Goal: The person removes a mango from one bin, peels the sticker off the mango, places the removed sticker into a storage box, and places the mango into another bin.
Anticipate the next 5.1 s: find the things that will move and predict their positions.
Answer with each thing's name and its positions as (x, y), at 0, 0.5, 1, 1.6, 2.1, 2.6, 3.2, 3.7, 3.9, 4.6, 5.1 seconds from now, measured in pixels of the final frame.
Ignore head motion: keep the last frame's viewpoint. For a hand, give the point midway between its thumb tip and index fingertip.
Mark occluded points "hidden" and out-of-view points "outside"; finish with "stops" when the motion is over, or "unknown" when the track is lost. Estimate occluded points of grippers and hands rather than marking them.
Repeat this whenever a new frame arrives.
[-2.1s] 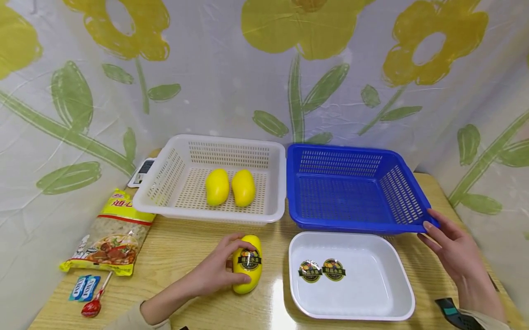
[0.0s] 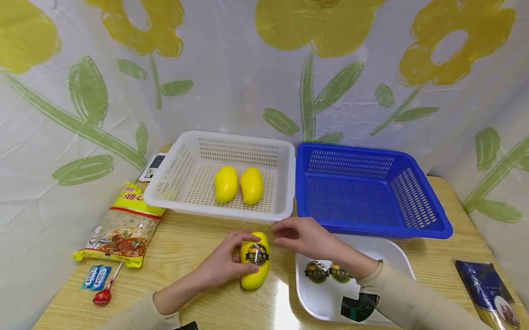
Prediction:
round black and gold sticker: (257, 255) (257, 255) (257, 254) (256, 255) (256, 256) (256, 257) (258, 258) (259, 258) (260, 258) (279, 241) (336, 242)
right hand: (266, 236) (261, 241) (258, 244) (255, 248) (256, 248) (252, 251) (253, 251) (254, 251) (255, 251) (274, 237) (329, 239)

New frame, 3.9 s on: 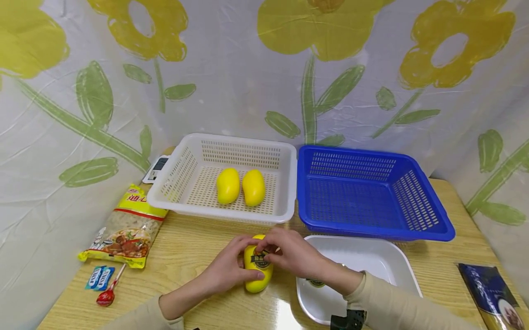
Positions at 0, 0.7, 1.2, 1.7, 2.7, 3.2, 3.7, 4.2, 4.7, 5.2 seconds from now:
round black and gold sticker: (261, 259) (281, 243) (337, 244) (370, 261) (371, 269) (366, 272) stops
right hand: (256, 252) (276, 238) (331, 241) (361, 255) (359, 261) (353, 265) (354, 268) (356, 270) (351, 270) (337, 247)

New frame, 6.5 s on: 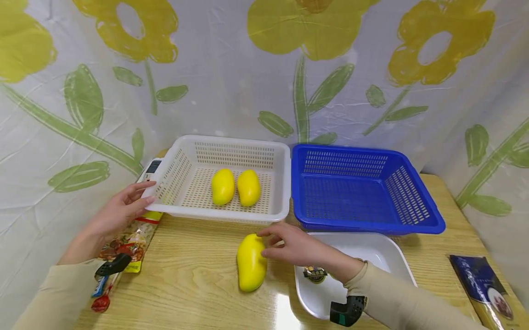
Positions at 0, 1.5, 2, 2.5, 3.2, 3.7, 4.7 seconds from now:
yellow mango: (252, 262) (249, 258) (251, 257) (275, 263) (307, 194) (265, 172) (194, 186)
right hand: (254, 242) (235, 248) (238, 250) (264, 254) (301, 183) (256, 161) (186, 174)

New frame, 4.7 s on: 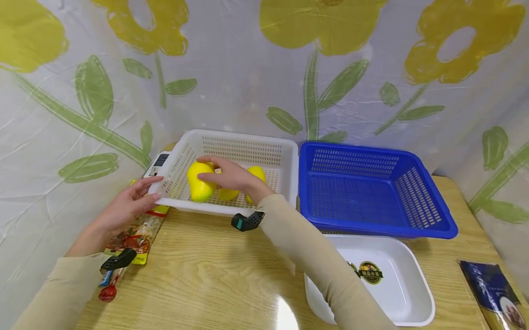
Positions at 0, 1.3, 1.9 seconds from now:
yellow mango: (201, 182) (215, 191) (220, 190)
yellow mango: (229, 188) (241, 172) (243, 171)
right hand: (193, 169) (205, 182) unknown

